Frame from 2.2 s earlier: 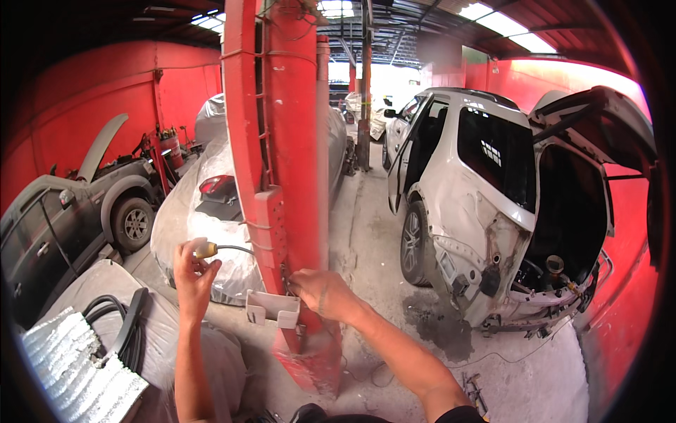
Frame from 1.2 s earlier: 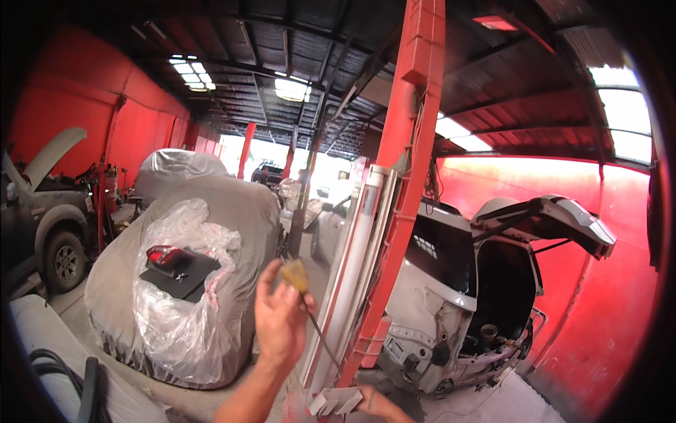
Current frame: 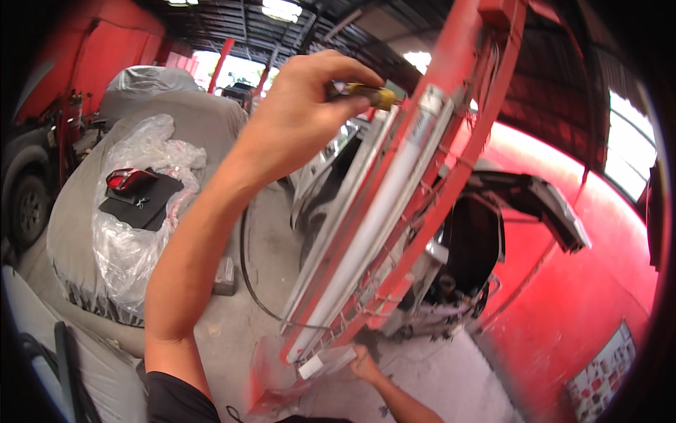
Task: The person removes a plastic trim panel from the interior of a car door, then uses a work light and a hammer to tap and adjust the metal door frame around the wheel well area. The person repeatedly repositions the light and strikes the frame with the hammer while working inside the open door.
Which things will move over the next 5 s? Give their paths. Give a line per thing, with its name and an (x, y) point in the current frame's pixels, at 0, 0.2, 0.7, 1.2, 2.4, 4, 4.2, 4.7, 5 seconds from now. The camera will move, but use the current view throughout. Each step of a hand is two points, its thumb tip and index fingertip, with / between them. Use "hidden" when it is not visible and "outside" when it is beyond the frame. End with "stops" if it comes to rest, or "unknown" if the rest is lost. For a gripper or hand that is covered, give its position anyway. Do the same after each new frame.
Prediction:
yellow plug with black cord: (378, 97) (383, 180) (349, 201) (440, 332) (401, 293) (394, 298) (394, 298) hidden hidden
left hand: (366, 102)/(375, 85) (363, 188)/(378, 163) (349, 238)/(332, 165) (435, 348)/(453, 341) (357, 372)/(369, 362) (382, 406)/(383, 395) (396, 419)/(398, 412) (415, 398)/(413, 396) (405, 351)/(403, 350)
right hand: (347, 356)/(338, 348) (342, 352)/(335, 345) (353, 337)/(351, 329) (436, 351)/(419, 332) (407, 295)/(389, 287) (357, 417)/(354, 410) outside (423, 422)/outside (421, 396)/(420, 398)

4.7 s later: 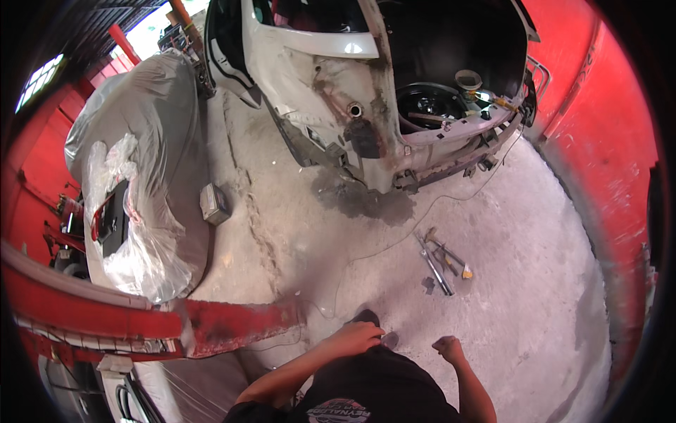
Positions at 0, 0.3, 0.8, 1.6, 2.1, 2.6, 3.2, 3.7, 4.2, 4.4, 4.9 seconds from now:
work light with yellow-orange handle: (499, 102) (499, 102) (499, 102) (499, 102) (492, 104) (404, 57) (340, 38) (324, 65) (317, 62) (309, 65) (313, 66)
left hand: (377, 342)/(381, 333) (370, 245)/(371, 241) (316, 127)/(306, 130) (326, 170)/(314, 170) (425, 156)/(422, 156) (462, 128)/(457, 127) (419, 80)/(411, 66) (405, 59)/(400, 53) (407, 62)/(405, 57) stops
right hand: (433, 346)/(435, 346) (432, 301)/(432, 302) (465, 266)/(463, 267) (513, 121)/(512, 113) (507, 120)/(508, 120) (419, 64)/(412, 72) (357, 37)/(357, 41) (336, 62)/(333, 65) (319, 55)/(312, 59) (314, 56)/(307, 61) (320, 63)/(314, 59)

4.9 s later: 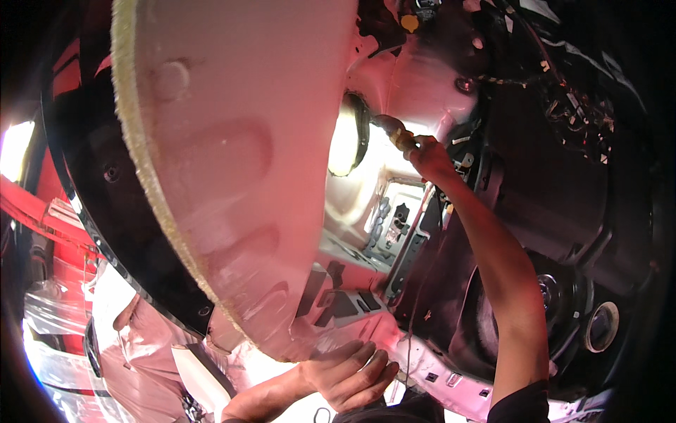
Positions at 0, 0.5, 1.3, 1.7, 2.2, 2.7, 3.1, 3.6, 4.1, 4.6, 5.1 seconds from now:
work light with yellow-orange handle: (400, 137) (401, 145) (406, 147) (400, 146) (388, 159) (380, 158) (400, 131) (417, 131) (391, 109) (385, 75) (381, 81)
left hand: (383, 366)/(390, 366) (380, 367)/(392, 361) (382, 364)/(392, 359) (382, 366)/(392, 358) (381, 363)/(392, 360) (381, 367)/(391, 358) (380, 365)/(391, 362) (384, 357)/(389, 356) (392, 373)/(406, 362) (383, 372)/(391, 356) (375, 388)/(380, 375)
right hand: (404, 146)/(404, 129) (405, 164)/(409, 145) (414, 169)/(415, 152) (413, 166)/(413, 146) (398, 178)/(397, 172) (389, 178)/(386, 170) (407, 168)/(410, 147) (438, 175)/(429, 160) (398, 144)/(396, 131) (388, 102)/(390, 84) (380, 102)/(385, 85)

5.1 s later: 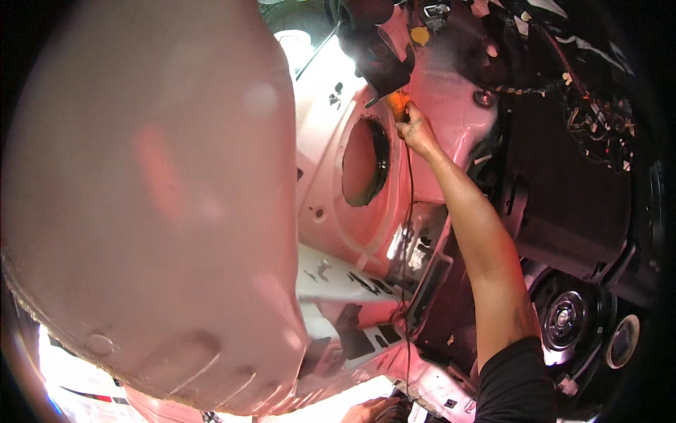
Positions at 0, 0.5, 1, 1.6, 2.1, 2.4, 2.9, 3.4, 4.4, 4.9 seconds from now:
work light with yellow-orange handle: (397, 102) (428, 135) (459, 196) (459, 157) (467, 145) (482, 140) (497, 142) (502, 150) hidden hidden
left hand: (392, 416)/(397, 403) (383, 415)/(388, 401) (392, 412)/(395, 399) (385, 415)/(388, 402) (383, 415)/(385, 404) (379, 416)/(381, 406) (375, 420)/(377, 411) outside/(372, 416) outside/(363, 421) (331, 422)/(338, 421)
right hand: (397, 125)/(401, 106) (435, 160)/(441, 145) (469, 219)/(475, 207) (470, 179)/(477, 161) (492, 158)/(494, 144) (504, 155)/(507, 140) (512, 161)/(518, 144) (519, 158)/(523, 148) (407, 420)/(407, 411) outside

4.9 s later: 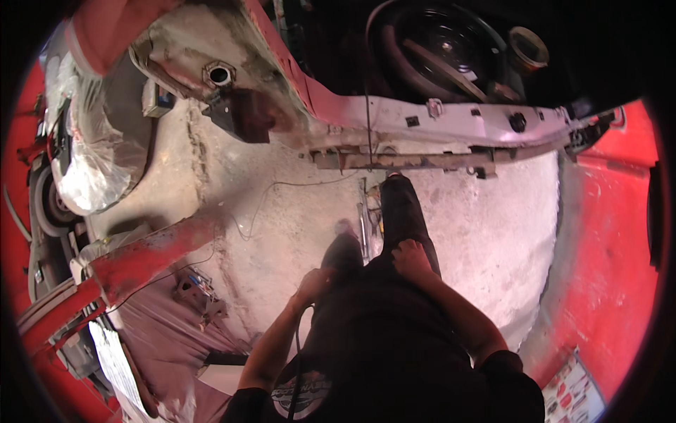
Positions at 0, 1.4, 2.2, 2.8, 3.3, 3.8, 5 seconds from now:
hammer with dark metal handle: hidden (382, 212) (415, 231) (467, 261) (462, 169) (442, 141) (441, 148)
long curved metal pry bar: (365, 220) (360, 215) (367, 235) (392, 243) (368, 150) (364, 128) (356, 83)
left hand: (331, 280)/(335, 273) (370, 247)/(362, 244) (362, 273)/(359, 272) (333, 306)/(338, 284) (329, 259)/(326, 238) (299, 228)/(301, 205) (359, 171)/(348, 152)
right hand: (395, 262)/(398, 254) (394, 240)/(397, 231) (418, 257)/(421, 266) (463, 302)/(464, 302) (465, 214)/(469, 217) (453, 185)/(454, 184) (455, 187)/(458, 184)

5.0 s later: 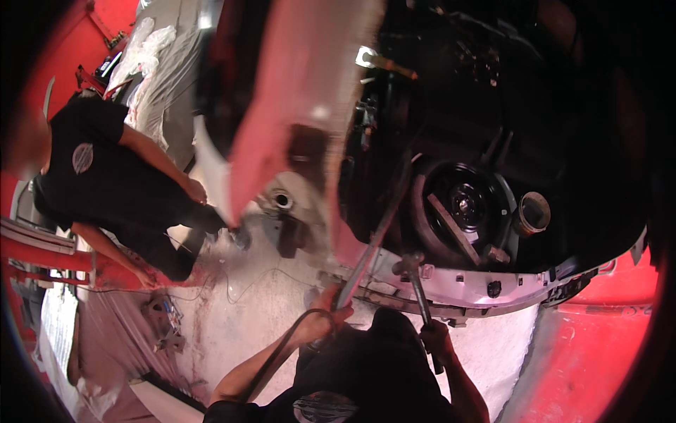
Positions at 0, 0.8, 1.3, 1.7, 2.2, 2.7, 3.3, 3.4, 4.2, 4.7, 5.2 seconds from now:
hammer with dark metal handle: (421, 301) (446, 260) (443, 223) (432, 205) (412, 189) (399, 178) (416, 187) (415, 190) (399, 181) (399, 186) (403, 161)
long curved metal pry bar: (375, 241) (359, 145) (327, 97) (304, 87) (298, 87) (309, 73) (303, 72) (302, 72) (294, 72) (303, 81) (303, 85)
left hand: (352, 312)/(350, 295) (382, 187)/(385, 183) (349, 114)/(343, 115) (292, 101)/(299, 97) (284, 105)/(282, 91) (304, 83)/(301, 74) (289, 103)/(283, 95) (283, 105)/(282, 97) (286, 89)/(290, 87) (293, 95)/(296, 89) (291, 97)/(291, 90)
right hand: (421, 333)/(425, 331) (461, 300)/(464, 298) (456, 265)/(457, 265) (448, 244)/(448, 240) (431, 226)/(432, 225) (419, 213)/(419, 214) (432, 226)/(432, 224) (431, 230)/(431, 228) (418, 215)/(418, 215) (417, 220)/(416, 219) (414, 190)/(414, 194)

